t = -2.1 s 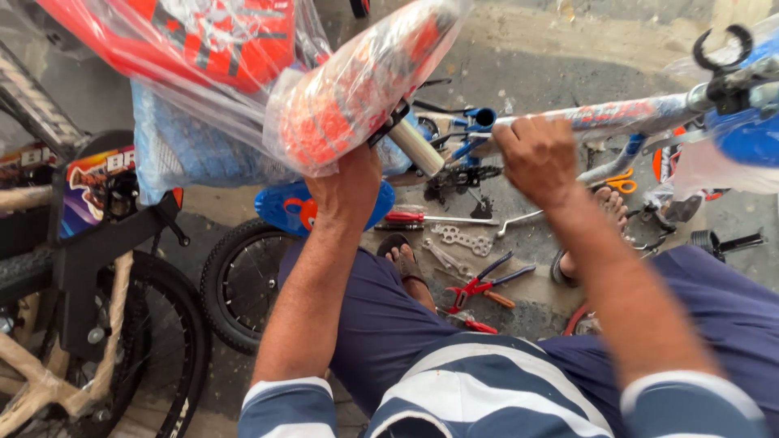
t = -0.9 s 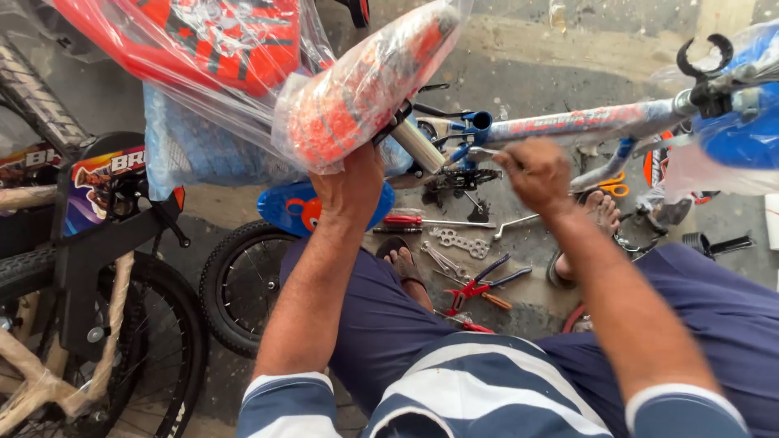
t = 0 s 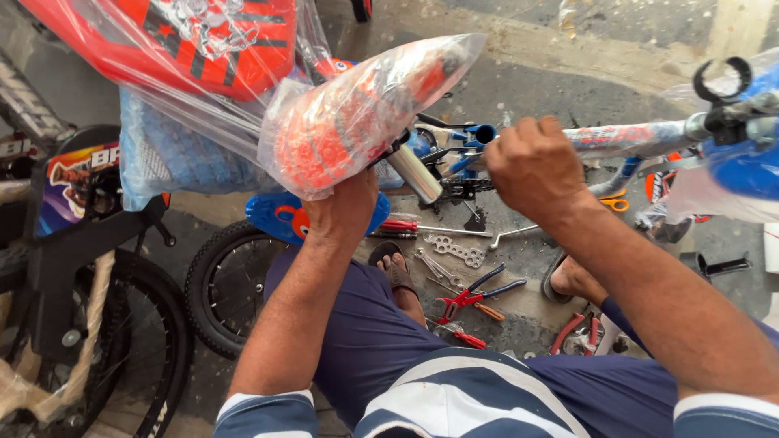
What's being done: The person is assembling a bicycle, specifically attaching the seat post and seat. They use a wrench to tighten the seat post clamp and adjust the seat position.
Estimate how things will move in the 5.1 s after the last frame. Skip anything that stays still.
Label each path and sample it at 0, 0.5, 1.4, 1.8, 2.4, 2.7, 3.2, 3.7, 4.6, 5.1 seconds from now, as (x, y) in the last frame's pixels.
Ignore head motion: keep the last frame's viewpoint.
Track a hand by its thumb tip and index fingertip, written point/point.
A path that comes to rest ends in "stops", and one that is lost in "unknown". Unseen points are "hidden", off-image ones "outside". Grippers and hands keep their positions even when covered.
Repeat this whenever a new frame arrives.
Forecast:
orange plastic-wrapped bicycle seat with red backrest and post: (335, 119) (333, 122) (343, 114) (338, 115) (342, 111) (348, 113) (324, 100) (461, 90) (439, 52) (429, 67)
small silver open-end wrench: (480, 155) (480, 149) (479, 161) (478, 165) (479, 168) (479, 170) outside (569, 150) (520, 93) (512, 101)
left hand: (366, 154)/(355, 134) (364, 155)/(354, 133) (365, 144)/(358, 126) (363, 148)/(355, 122) (369, 148)/(359, 127) (378, 156)/(365, 125) (399, 145)/(382, 114) (442, 139)/(467, 106) (421, 129)/(428, 116) (432, 136)/(342, 92)
right hand: (499, 155)/(509, 158) (509, 155)/(520, 158) (497, 142)/(513, 152) (481, 166)/(484, 172) (482, 152)/(502, 158) (480, 172)/(491, 176) outside (534, 206)/(550, 74) (521, 69)/(531, 39) (508, 74)/(518, 50)

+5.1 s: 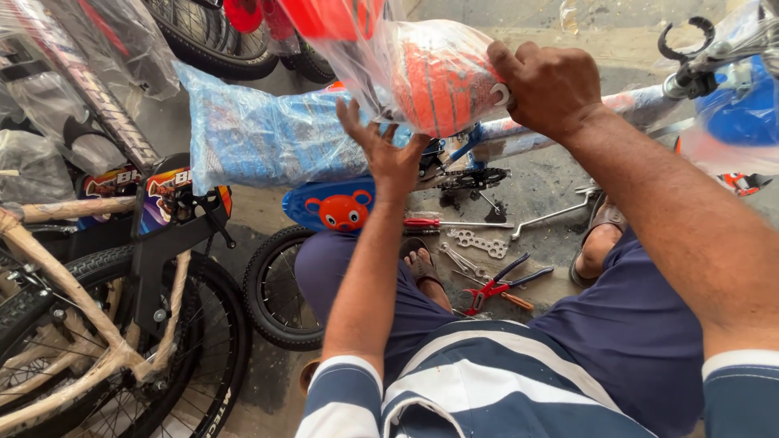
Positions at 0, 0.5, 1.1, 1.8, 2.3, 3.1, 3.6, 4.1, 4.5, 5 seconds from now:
orange plastic-wrapped bicycle seat with red backrest and post: (424, 73) (421, 81) (434, 86) (428, 66) (434, 73) (437, 66) (435, 69) (435, 69) (436, 73) (440, 68)
small silver open-end wrench: (500, 95) (501, 104) (509, 104) (497, 136) (499, 143) hidden hidden (475, 137) hidden hidden
left hand: (431, 131)/(354, 102) (434, 135)/(366, 96) (430, 132)/(421, 136) (394, 101)/(390, 92) (397, 107)/(393, 97) (395, 101)/(395, 92) (395, 103)/(390, 89) (394, 105)/(391, 96) (399, 108)/(394, 92) (400, 107)/(397, 94)
right hand: (494, 71)/(500, 50) (502, 69)/(498, 50) (516, 73)/(516, 47) (493, 133)/(500, 116) (492, 138)/(502, 120) (484, 130)/(473, 122) (470, 128)/(473, 123) (473, 145)/(468, 143) (472, 138)/(478, 132) (485, 139)/(483, 137)

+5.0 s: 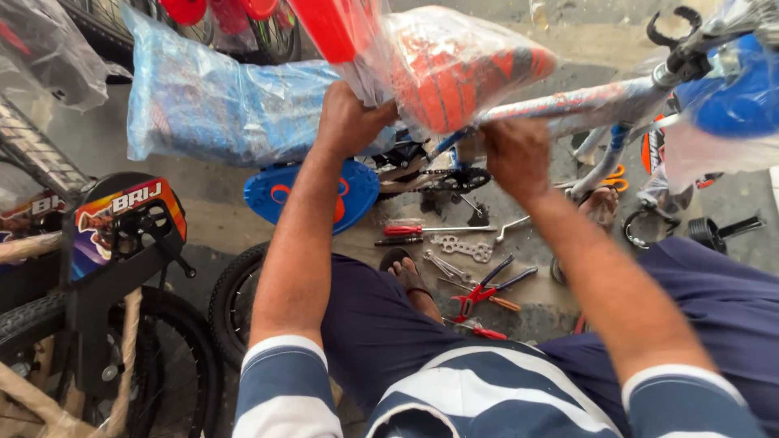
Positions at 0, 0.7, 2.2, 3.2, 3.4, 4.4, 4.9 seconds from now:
right hand: (483, 137)/(481, 134) (454, 149)/(451, 150) (456, 131)/(457, 140) (450, 141)/(446, 153) (462, 146)/(461, 155) (477, 134)/(485, 138) (467, 134)/(466, 138)

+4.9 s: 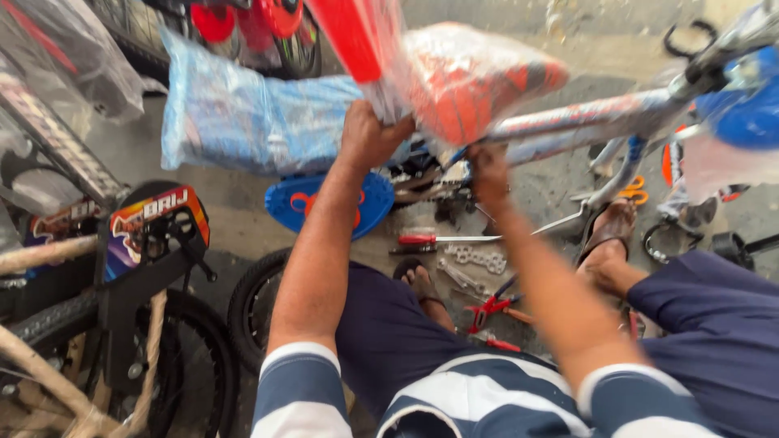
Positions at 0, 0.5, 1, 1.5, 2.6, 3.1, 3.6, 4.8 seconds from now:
small silver open-end wrench: hidden hidden hidden (498, 125) hidden hidden (493, 144) (527, 113)
left hand: (415, 114)/(410, 105) (414, 113)/(412, 106) (414, 113)/(408, 107) (414, 109)/(413, 101) (413, 105)/(409, 90) (411, 114)/(407, 100) (412, 103)/(411, 100) (420, 123)/(390, 106)
right hand: (480, 140)/(479, 143) (503, 130)/(504, 130) (482, 144)/(488, 151) (504, 131)/(512, 136) (500, 118)/(506, 120) (494, 139)/(504, 143) (499, 147)/(504, 150) (526, 124)/(531, 108)

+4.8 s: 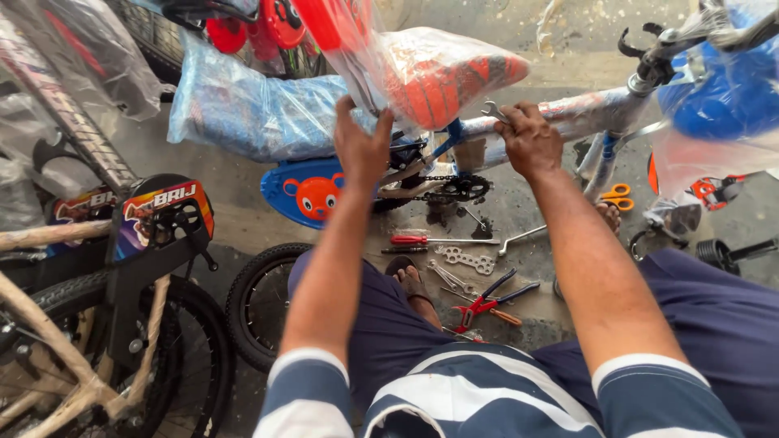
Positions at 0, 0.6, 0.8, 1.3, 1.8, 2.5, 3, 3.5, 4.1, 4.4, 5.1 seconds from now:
small silver open-end wrench: (497, 113) (494, 111) (496, 116) (458, 117) (452, 124) hidden hidden (449, 140) stops
left hand: (391, 114)/(364, 100) (408, 119)/(411, 110) (415, 111)/(416, 101) (413, 104)/(417, 93) (413, 108)/(415, 99) (415, 112)/(415, 100) (419, 113)/(421, 105) (420, 116)/(418, 109) (420, 119)/(420, 113) (424, 117)/(424, 111) (427, 119)/(427, 113)
right hand: (496, 122)/(501, 109) (492, 124)/(499, 107) (495, 127)/(502, 110) (467, 122)/(467, 119) (456, 125)/(470, 131) (457, 120)/(465, 121) (449, 128)/(458, 130) (451, 140)/(453, 149) (456, 133)/(466, 139) (450, 142)/(452, 152) (448, 133)/(458, 130)

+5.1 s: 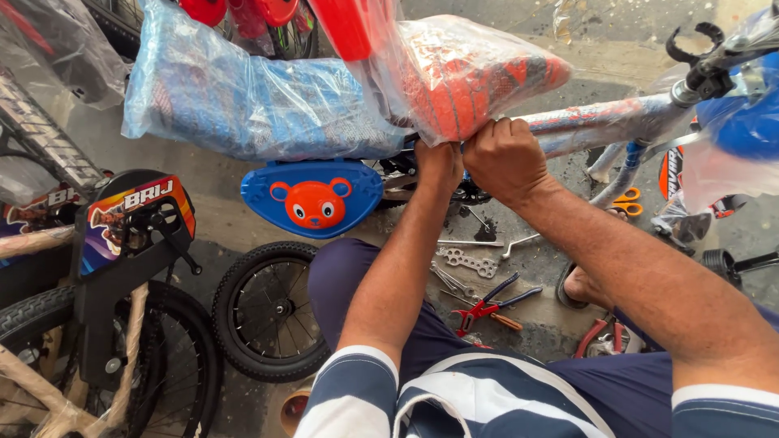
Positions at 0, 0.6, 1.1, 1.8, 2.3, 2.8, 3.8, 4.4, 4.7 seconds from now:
orange plastic-wrapped bicycle seat with red backrest and post: (444, 73) (443, 77) (445, 76) (449, 72) (447, 77) (446, 77) (440, 78) (445, 74) (453, 90)
small silver open-end wrench: (470, 149) (470, 151) (470, 150) (469, 148) hidden hidden (470, 149) (496, 278) (485, 298)
left hand: (445, 122)/(445, 114) (443, 121)/(441, 114) (447, 123)/(444, 113) (447, 120)/(448, 113) (446, 119)/(447, 110) (448, 122)/(446, 114) (447, 131)/(444, 122) (449, 113)/(451, 108) (460, 122)/(461, 118)
right hand: (479, 147)/(490, 144) (473, 152)/(471, 163) (492, 140)/(499, 137) (476, 139)/(467, 154) (487, 138)/(505, 142) (485, 145)/(496, 147) (475, 138)/(486, 153) (492, 269)/(498, 266) (504, 252)/(511, 245)

